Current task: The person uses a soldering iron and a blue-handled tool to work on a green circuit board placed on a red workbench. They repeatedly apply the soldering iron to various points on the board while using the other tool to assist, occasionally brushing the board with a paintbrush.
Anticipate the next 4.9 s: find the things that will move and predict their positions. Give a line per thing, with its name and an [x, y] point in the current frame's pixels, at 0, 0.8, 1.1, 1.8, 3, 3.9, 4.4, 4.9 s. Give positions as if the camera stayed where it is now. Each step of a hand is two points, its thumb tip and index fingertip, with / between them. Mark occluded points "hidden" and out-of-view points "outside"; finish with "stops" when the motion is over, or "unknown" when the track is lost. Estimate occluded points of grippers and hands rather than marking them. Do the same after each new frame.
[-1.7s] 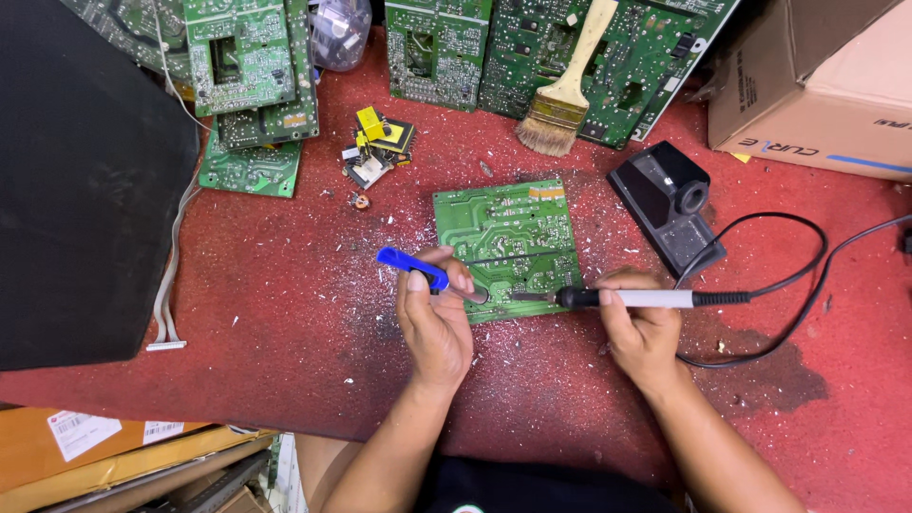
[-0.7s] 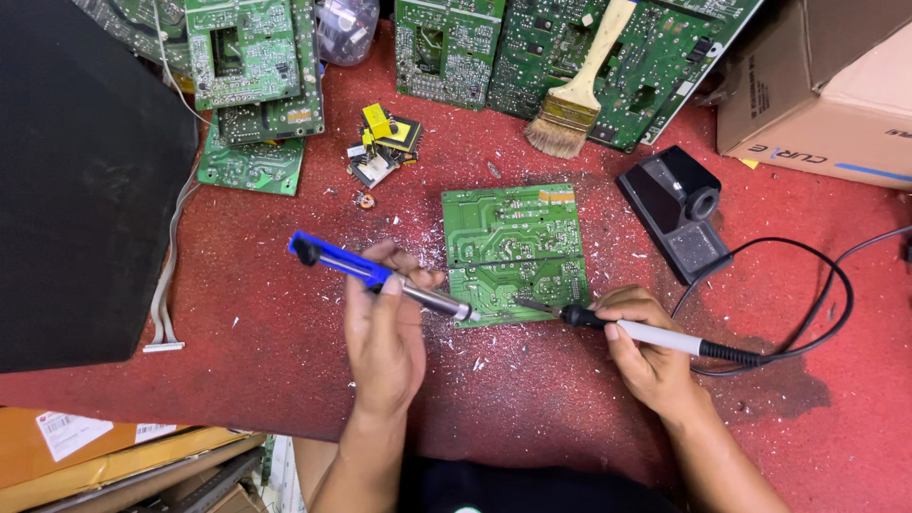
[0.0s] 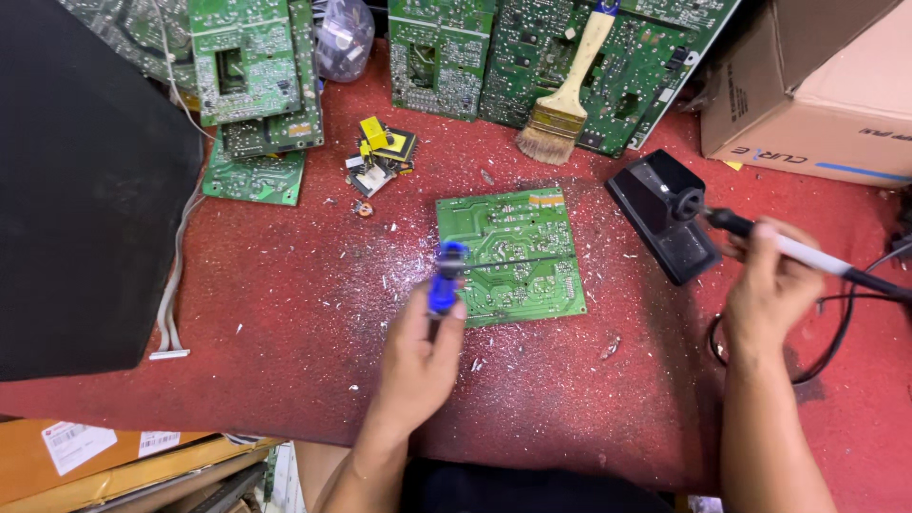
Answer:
soldering iron with grey and black handle: [792, 248] [747, 233] [747, 233] [747, 233] [859, 264] [632, 312] stops
blue and silver desoldering pump: [443, 292] [510, 384] [535, 389] [540, 364] [382, 260] [409, 272] [423, 273] [431, 281]
left hand: [460, 310]/[462, 287] [534, 364]/[505, 375] [533, 375]/[528, 386] [559, 345]/[536, 359] [316, 265]/[391, 249] [356, 266]/[416, 263] [380, 270]/[438, 265] [405, 280]/[456, 272]
right hand: [767, 226]/[765, 226] [583, 445]/[562, 398] [571, 431]/[578, 412] [579, 402]/[585, 382] [882, 263]/[843, 258] [619, 306]/[616, 300] [615, 307]/[613, 302] [604, 310]/[606, 302]

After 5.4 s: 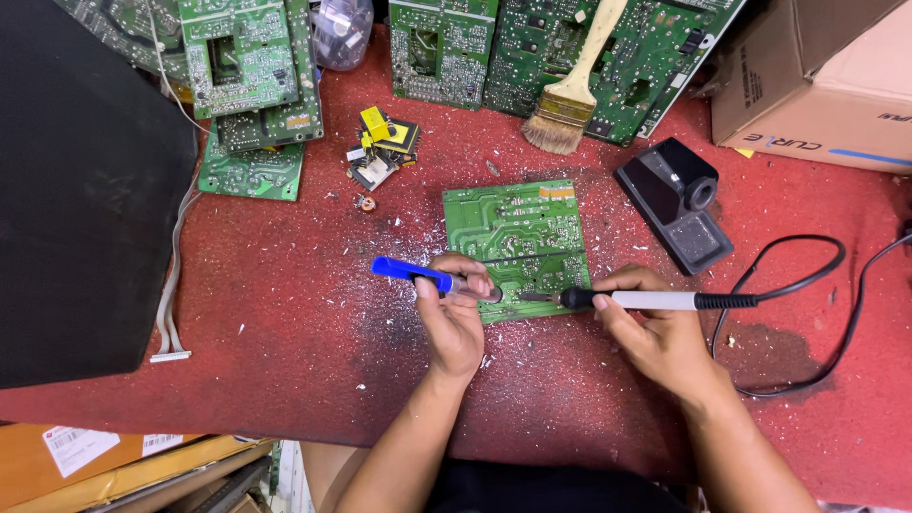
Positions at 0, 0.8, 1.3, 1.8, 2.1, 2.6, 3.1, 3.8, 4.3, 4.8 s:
soldering iron with grey and black handle: [634, 299] [630, 296] [632, 301] [631, 310] [632, 309] [630, 317] [647, 324] [722, 306] [718, 312] [697, 314]
blue and silver desoldering pump: [442, 282] [443, 280] [444, 283] [433, 275] [437, 275] [435, 271] [450, 271] [453, 304] [457, 342] [439, 294]
left hand: [418, 282]/[472, 270] [419, 283]/[473, 271] [418, 286]/[473, 274] [420, 279]/[460, 257] [427, 277]/[459, 254] [430, 278]/[457, 253] [441, 279]/[468, 250] [450, 306]/[487, 303] [392, 363]/[469, 368] [398, 272]/[452, 281]
right hand: [600, 302]/[598, 290] [597, 302]/[594, 287] [594, 305]/[591, 291] [596, 314]/[592, 297] [595, 317]/[593, 300] [598, 325]/[595, 302] [609, 333]/[603, 308] [690, 303]/[692, 288] [683, 310]/[685, 293] [661, 314]/[662, 296]

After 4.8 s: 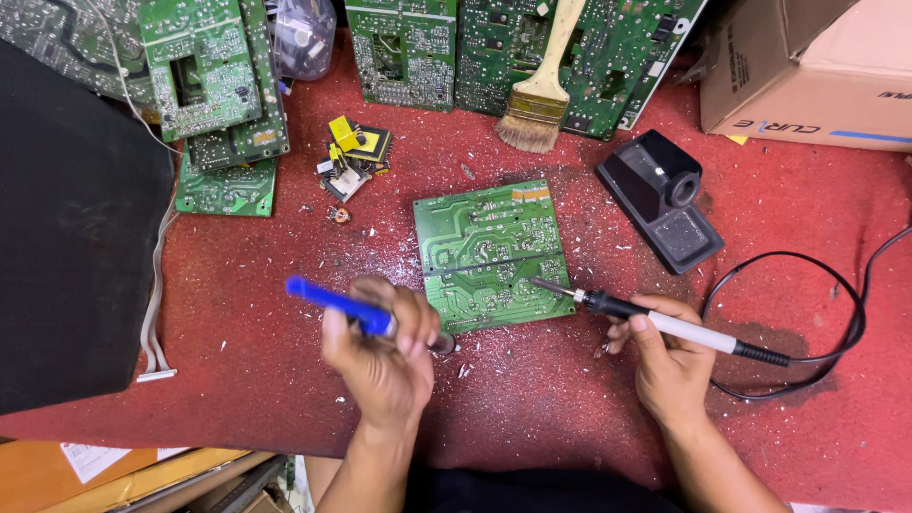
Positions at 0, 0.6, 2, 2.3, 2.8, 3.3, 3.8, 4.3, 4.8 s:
soldering iron with grey and black handle: [664, 323] [635, 326] [618, 310] [594, 277] [546, 260] [612, 286] [646, 306] [653, 316] [635, 319]
blue and silver desoldering pump: [379, 319] [382, 287] [416, 309] [415, 310] [406, 304] [400, 292] [425, 292] [387, 330] [355, 338]
left hand: [336, 299]/[392, 306] [343, 282]/[390, 277] [388, 314]/[441, 302] [388, 313]/[440, 304] [379, 309]/[429, 288] [397, 294]/[403, 263] [436, 297]/[444, 265] [306, 388]/[413, 334] [318, 327]/[334, 286]
right hand: [636, 318]/[639, 299] [607, 325]/[607, 307] [580, 311]/[578, 298] [561, 288]/[553, 279] [519, 278]/[513, 271] [574, 295]/[569, 281] [615, 302]/[611, 289] [627, 308]/[622, 296] [607, 313]/[603, 300]

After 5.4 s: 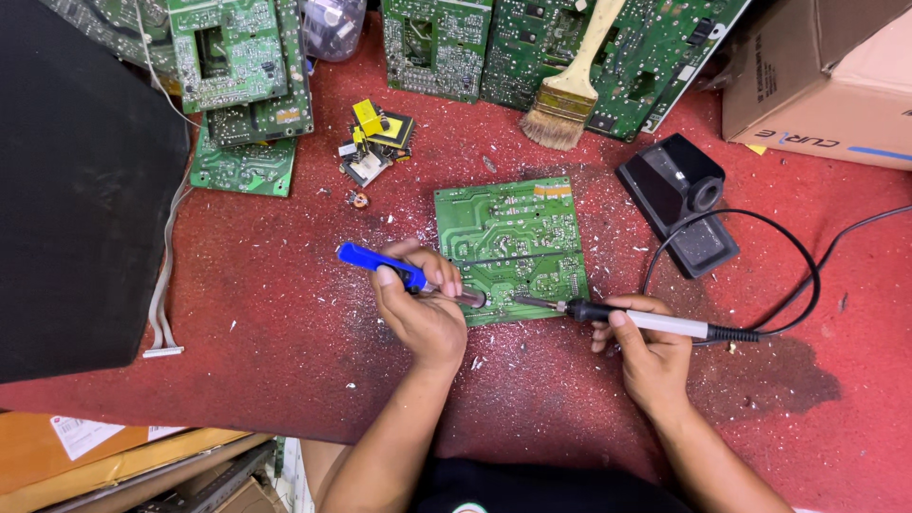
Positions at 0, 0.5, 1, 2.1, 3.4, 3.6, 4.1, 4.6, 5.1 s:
soldering iron with grey and black handle: [641, 319] [642, 322] [641, 325] [629, 334] [630, 338] [636, 333] [709, 302] [675, 307] [669, 310]
blue and silver desoldering pump: [415, 278] [426, 286] [434, 290] [390, 337] [441, 275] [456, 286] [415, 299] [401, 313] [443, 281]
left hand: [384, 269]/[410, 244] [393, 280]/[427, 256] [434, 288]/[438, 257] [319, 357]/[418, 366] [420, 278]/[452, 256] [473, 285]/[478, 264] [409, 305]/[433, 280] [373, 294]/[377, 247] [413, 273]/[439, 243]
right hand: [615, 312]/[611, 300] [610, 317]/[608, 307] [601, 320]/[601, 307] [591, 331]/[590, 312] [592, 337]/[591, 317] [601, 334]/[601, 310] [691, 289]/[683, 281] [649, 297]/[646, 286] [642, 301]/[638, 292]

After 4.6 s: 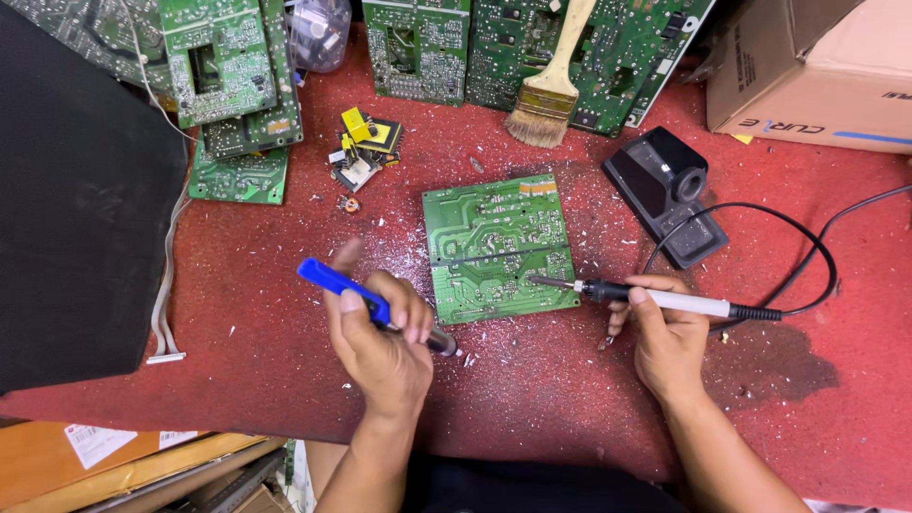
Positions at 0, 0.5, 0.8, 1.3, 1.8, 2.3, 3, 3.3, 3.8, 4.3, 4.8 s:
soldering iron with grey and black handle: [660, 298] [654, 301] [652, 300] [653, 302] [651, 311] [647, 322] [642, 324] [642, 323] [697, 301] [686, 302] [683, 299]
blue and silver desoldering pump: [380, 309] [424, 278] [430, 273] [435, 276] [442, 277] [447, 271] [448, 269] [453, 268] [481, 273] [397, 320] [429, 281]
left hand: [352, 291]/[356, 247] [394, 272]/[419, 242] [404, 270]/[432, 245] [416, 274]/[443, 249] [430, 277]/[452, 247] [451, 270]/[450, 238] [453, 272]/[452, 235] [459, 271]/[458, 236] [499, 274]/[505, 245] [327, 320]/[417, 340] [403, 272]/[393, 220]
right hand: [635, 289]/[632, 279] [628, 293]/[624, 284] [626, 293]/[622, 285] [626, 295]/[621, 286] [617, 303]/[616, 294] [607, 317]/[612, 304] [605, 316]/[610, 304] [604, 315]/[609, 303] [672, 287]/[669, 282] [659, 287]/[656, 280] [656, 285]/[654, 279]

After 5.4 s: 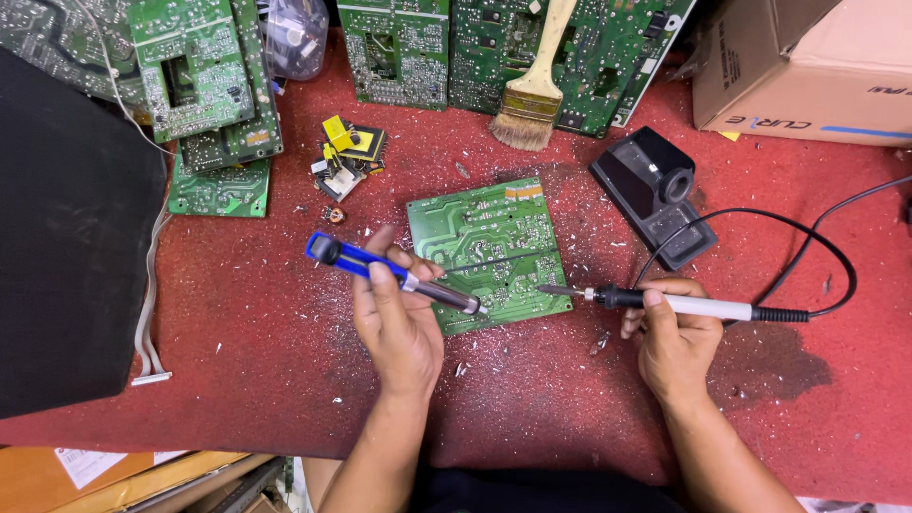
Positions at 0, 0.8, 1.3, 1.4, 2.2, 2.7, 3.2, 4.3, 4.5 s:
soldering iron with grey and black handle: [678, 304] [685, 305] [680, 302] [671, 298] [596, 325] [569, 327] [623, 311] [791, 279] [819, 276]
blue and silver desoldering pump: [402, 276] [356, 341] [345, 326] [345, 327] [345, 320] [360, 338] [362, 337] [421, 316] [410, 321]
left hand: [377, 269]/[386, 233] [293, 351]/[385, 348] [298, 320]/[335, 280] [302, 323]/[346, 294] [319, 330]/[357, 301] [349, 351]/[383, 314] [354, 352]/[386, 314] [476, 340]/[436, 272] [461, 339]/[420, 272]
right hand: [649, 290]/[647, 286] [659, 291]/[654, 291] [654, 287]/[649, 282] [648, 287]/[642, 276] [580, 325]/[576, 308] [552, 330]/[551, 307] [599, 307]/[604, 288] [783, 264]/[765, 252] [801, 250]/[786, 245]

